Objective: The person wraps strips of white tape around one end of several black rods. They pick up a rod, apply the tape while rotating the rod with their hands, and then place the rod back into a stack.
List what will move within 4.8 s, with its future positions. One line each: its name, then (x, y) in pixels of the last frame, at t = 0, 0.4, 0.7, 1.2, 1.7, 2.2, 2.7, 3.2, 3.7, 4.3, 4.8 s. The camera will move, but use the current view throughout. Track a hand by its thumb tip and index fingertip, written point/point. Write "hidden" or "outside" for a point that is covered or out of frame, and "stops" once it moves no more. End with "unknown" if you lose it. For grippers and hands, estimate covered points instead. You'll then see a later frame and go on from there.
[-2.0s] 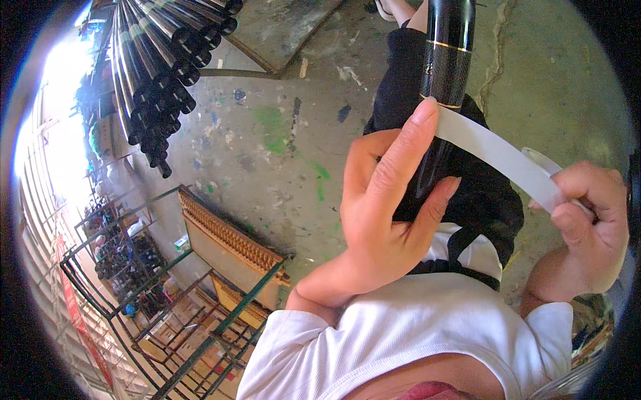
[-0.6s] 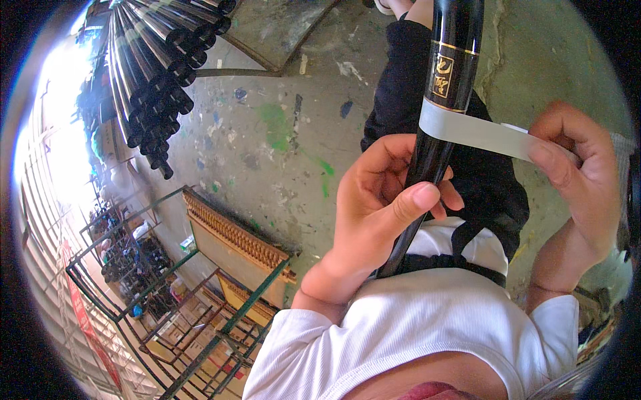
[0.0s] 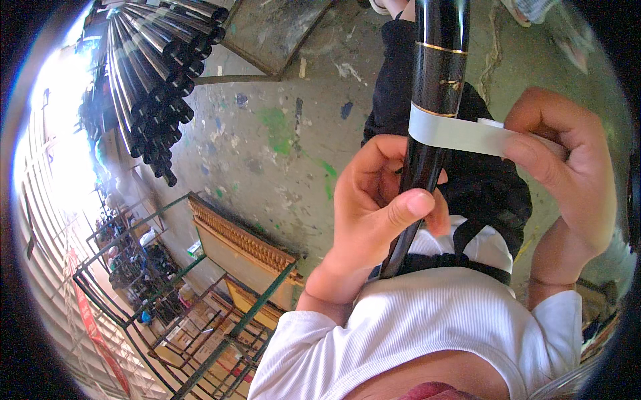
black rod with gold bands: (434, 114) (431, 112) (440, 112) (444, 105) (460, 96) (471, 84) (468, 84) (474, 78) (459, 68) (469, 64) (463, 55)
roll of white tape: (531, 140) (520, 139) (507, 133) (451, 118) (435, 123) (430, 120) (439, 123) (426, 130) (433, 124) (428, 135) (430, 131)
left hand: (428, 192)/(427, 137) (437, 195)/(418, 136) (426, 194)/(412, 137) (432, 202)/(408, 135) (441, 208)/(409, 138) (429, 197)/(438, 152) (459, 215)/(422, 148) (434, 201)/(433, 154) (442, 194)/(412, 151) (453, 200)/(425, 153) (448, 204)/(411, 159)
right hand: (506, 147)/(519, 150) (489, 143)/(501, 143) (479, 137)/(484, 135) (457, 131)/(442, 123) (464, 127)/(446, 104) (464, 130)/(445, 103) (464, 138)/(448, 112) (464, 150)/(438, 120) (452, 150)/(438, 119) (460, 160)/(439, 132) (459, 157)/(443, 129)

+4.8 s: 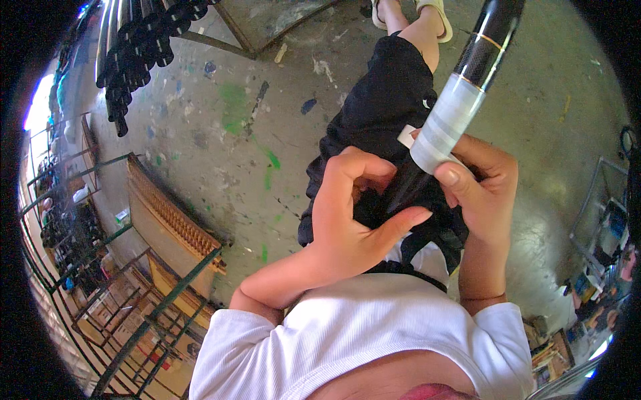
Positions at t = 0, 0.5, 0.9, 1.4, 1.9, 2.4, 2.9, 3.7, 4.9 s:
black rod with gold bands: (467, 85) (484, 85) (470, 76) (470, 80) (437, 62) (444, 55) outside hidden hidden
roll of white tape: (413, 139) (411, 149) (409, 146) (428, 151) (453, 146) (403, 114) (416, 138) (434, 152) (433, 146)
left hand: (414, 210)/(388, 160) (424, 221)/(397, 157) (422, 211)/(391, 159) (400, 192)/(423, 196) (411, 193)/(404, 153) (418, 196)/(410, 166) (353, 143)/(409, 114) unknown
right hand: (434, 169)/(425, 141) (439, 176)/(426, 151) (437, 170)/(422, 148) (430, 187)/(417, 155) (441, 132)/(440, 137) (425, 157)/(394, 128) (420, 115)/(412, 130) (442, 126)/(434, 136) (443, 121)/(436, 127)

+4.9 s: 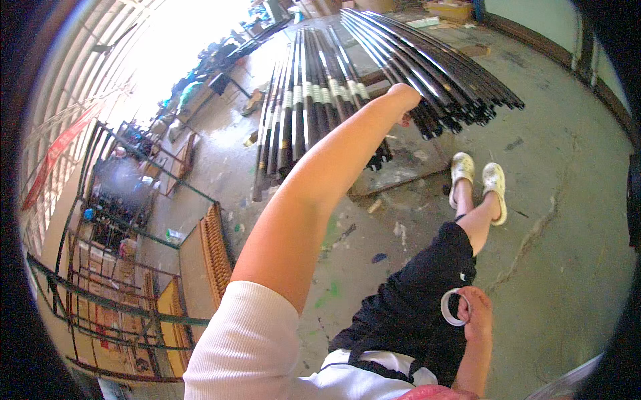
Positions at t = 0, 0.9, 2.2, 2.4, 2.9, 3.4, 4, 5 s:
black rod with gold bands: (395, 78) (403, 108) (464, 247) (463, 259) (467, 288) (468, 289) (470, 291) (462, 292)
roll of white tape: (457, 307) (453, 311) (476, 296) (477, 293) (484, 311) stops
left hand: (420, 100)/(415, 105) (424, 133)/(421, 130) (447, 294)/(444, 248) (441, 303)/(442, 260) (438, 324)/(448, 292) (444, 318)/(460, 289) (445, 320)/(463, 290) (438, 330)/(437, 290)
right hand: (469, 290)/(463, 294) (465, 294)/(458, 298) (475, 304)/(473, 308) (477, 301)/(474, 306) (471, 297)/(470, 310) (470, 300)/(469, 312) (473, 301)/(471, 314) (464, 304)/(470, 310)

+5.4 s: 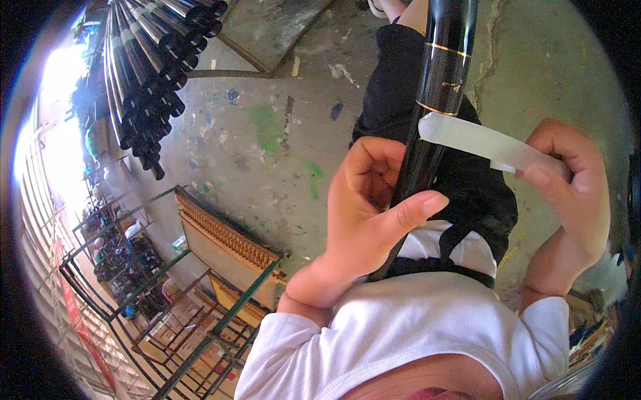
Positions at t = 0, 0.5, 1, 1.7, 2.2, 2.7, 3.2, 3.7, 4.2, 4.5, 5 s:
black rod with gold bands: (437, 110) (433, 112) (440, 118) (436, 115) (451, 121) (467, 113) (483, 104) (466, 87) (482, 95) (480, 82) (472, 72)
roll of white tape: (541, 168) (549, 165) (537, 158) (509, 151) (481, 140) (454, 128) (433, 133) (442, 117) (428, 140) (428, 139) (437, 127)
left hand: (438, 201)/(410, 154) (443, 205)/(416, 153) (414, 199)/(427, 142) (433, 205)/(410, 146) (432, 216)/(424, 159) (447, 223)/(410, 155) (418, 190)/(445, 165) (445, 197)/(408, 144) (436, 208)/(429, 150) (441, 201)/(430, 155) (459, 212)/(414, 147)
right hand: (522, 172)/(529, 168) (515, 162)/(536, 171) (501, 152)/(519, 163) (473, 150)/(492, 158) (458, 146)/(437, 128) (466, 146)/(451, 114) (487, 140)/(456, 109) (466, 129)/(460, 103) (474, 153)/(448, 123) (472, 151)/(450, 121) (463, 153)/(450, 122)

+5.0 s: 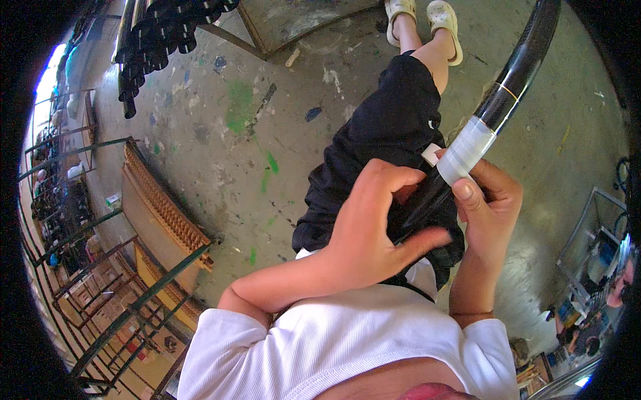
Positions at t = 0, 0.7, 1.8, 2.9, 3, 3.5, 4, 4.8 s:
black rod with gold bands: (485, 126) (492, 122) (519, 139) (524, 117) (517, 108) (526, 113) (499, 95) (511, 58)
roll of white tape: (438, 158) (441, 161) (437, 172) (449, 177) (465, 172) (455, 181) (459, 175) (439, 171)
left hand: (437, 234)/(415, 169) (436, 236)/(419, 182) (423, 247)/(413, 197) (410, 241)/(424, 202) (425, 224)/(403, 165) (419, 220)/(433, 215) (421, 232)/(418, 183) (388, 170)/(454, 194)
right hand: (457, 186)/(446, 158) (452, 191)/(448, 161) (456, 198)/(448, 168) (464, 200)/(448, 172) (460, 193)/(452, 170) (453, 210)/(449, 175) (455, 156)/(454, 156) (437, 143)/(423, 149)

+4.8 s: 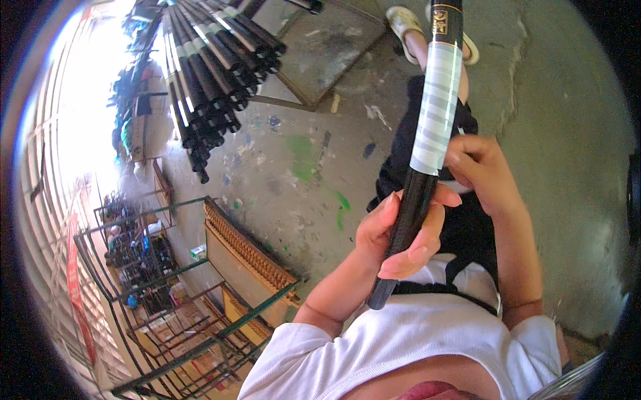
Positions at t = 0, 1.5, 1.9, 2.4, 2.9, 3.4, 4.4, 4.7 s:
black rod with gold bands: (444, 56) (185, 53) (180, 50) hidden hidden hidden hidden hidden
black rod with gold bands: hidden outside outside outside outside outside (282, 9) (369, 70)
roll of white tape: (456, 178) (467, 187) (465, 182) (464, 186) (463, 189) (462, 173) (459, 172) (478, 168)
left hand: (381, 191)/(454, 196) (205, 43)/(189, 47) (207, 38)/(197, 40) outside (352, 138)/(411, 44) outside/(302, 10) (335, 32)/(334, 14) (410, 121)/(374, 60)
right hand: (445, 154)/(437, 163) (472, 158)/(467, 167) (470, 154)/(465, 161) (461, 152)/(455, 156) (469, 162)/(462, 166) (467, 146)/(461, 154) (471, 158)/(458, 152) (496, 178)/(485, 135)

